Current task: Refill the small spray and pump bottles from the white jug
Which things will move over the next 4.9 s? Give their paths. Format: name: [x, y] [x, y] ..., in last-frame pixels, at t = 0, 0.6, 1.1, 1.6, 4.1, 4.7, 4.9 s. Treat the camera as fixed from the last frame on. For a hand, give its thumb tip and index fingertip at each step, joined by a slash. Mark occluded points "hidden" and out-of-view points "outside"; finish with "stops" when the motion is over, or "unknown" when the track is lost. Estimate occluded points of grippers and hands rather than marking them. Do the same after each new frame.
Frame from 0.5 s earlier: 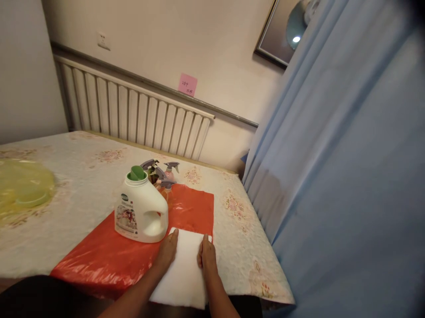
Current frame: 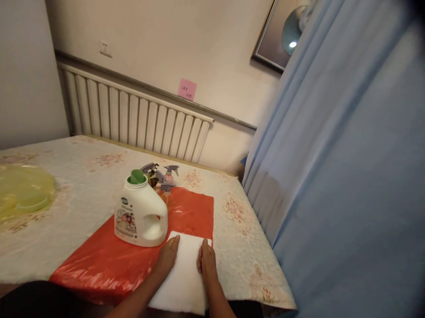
clear yellow spray bottle body: [165, 198] [165, 198] [165, 198] [165, 198] [188, 213] [174, 276] [170, 287]
grey and pink trigger spray head with tube: [166, 187] [166, 187] [166, 187] [166, 187] [195, 191] [183, 229] [181, 232]
left hand: [181, 234]/[180, 246] [176, 249]/[181, 254] [174, 259]/[180, 254] [175, 257]/[181, 257] unknown
right hand: [206, 238]/[201, 255] [203, 242]/[198, 255] [197, 246]/[198, 257] [197, 247]/[199, 259] [186, 216]/[195, 201] [181, 283]/[177, 252] [177, 292]/[171, 265]

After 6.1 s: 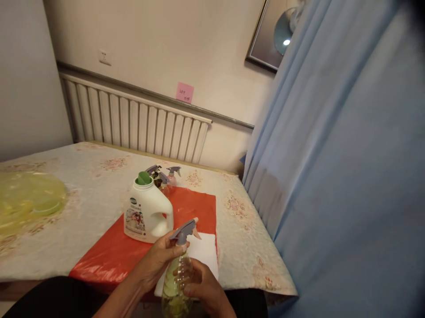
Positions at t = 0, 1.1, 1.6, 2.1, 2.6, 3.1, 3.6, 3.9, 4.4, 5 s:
clear yellow spray bottle body: [177, 286] [174, 284] [176, 284] [174, 283] [175, 280] [173, 275] [159, 252] [155, 252] stops
grey and pink trigger spray head with tube: [185, 232] [181, 234] [182, 233] [182, 234] [180, 234] [176, 226] [162, 218] [160, 222] [164, 226] [159, 230]
left hand: [185, 245]/[189, 232] [183, 248]/[186, 239] [182, 244]/[185, 241] [185, 246]/[185, 243] [183, 245]/[186, 240] [180, 237]/[181, 232] [162, 230]/[165, 222] [159, 232]/[162, 225] [161, 237]/[165, 229] [159, 240]/[163, 230]
right hand: [182, 298]/[177, 264] [178, 301]/[176, 264] [179, 298]/[177, 263] [175, 300]/[177, 259] [173, 300]/[176, 258] [169, 298]/[177, 256] [153, 269]/[162, 238] [149, 266]/[159, 238] [160, 245]/[170, 226] [157, 239]/[158, 231]

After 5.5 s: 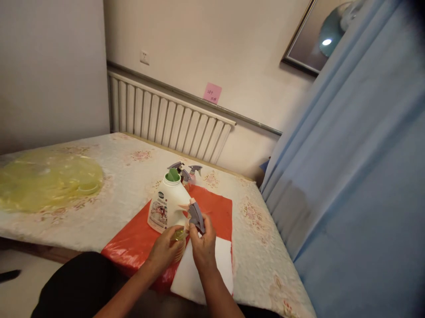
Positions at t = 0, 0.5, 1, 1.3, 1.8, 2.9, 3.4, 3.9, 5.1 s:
grey and pink trigger spray head with tube: [196, 217] [199, 216] [210, 216] [212, 217] [217, 220] [247, 222] [226, 216] [221, 215] [221, 215]
right hand: [192, 223]/[192, 217] [196, 223]/[195, 217] [204, 223]/[204, 218] [206, 224]/[206, 220] [209, 226]/[208, 224] [243, 221]/[241, 223] [224, 212]/[222, 211] [221, 213]/[219, 215] [196, 246]/[191, 246]

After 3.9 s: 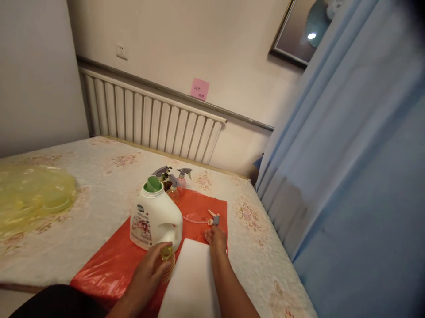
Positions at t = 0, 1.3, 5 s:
right hand: [215, 219]/[212, 222] [187, 261]/[182, 262] [177, 256]/[179, 264]

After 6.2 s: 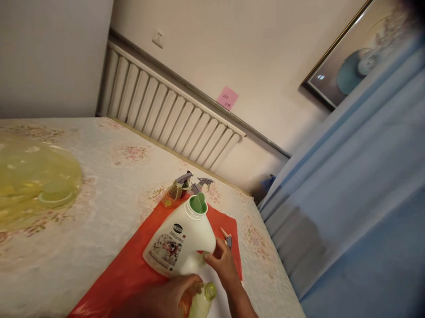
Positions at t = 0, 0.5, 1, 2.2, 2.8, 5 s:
white detergent jug with green spout: [181, 242] [176, 231] [197, 202] [255, 290] [253, 294] [256, 295]
clear yellow spray bottle body: [200, 303] [200, 302] [199, 306] [188, 254] [189, 255] hidden
left hand: outside/[203, 288] outside/[204, 293] outside/[204, 293] [191, 268]/[194, 241] [189, 271]/[194, 242] unknown
right hand: [203, 254]/[205, 238] [188, 237]/[193, 230] [211, 208]/[216, 205] [267, 289]/[260, 264] [266, 280]/[253, 267] [261, 274]/[250, 260]

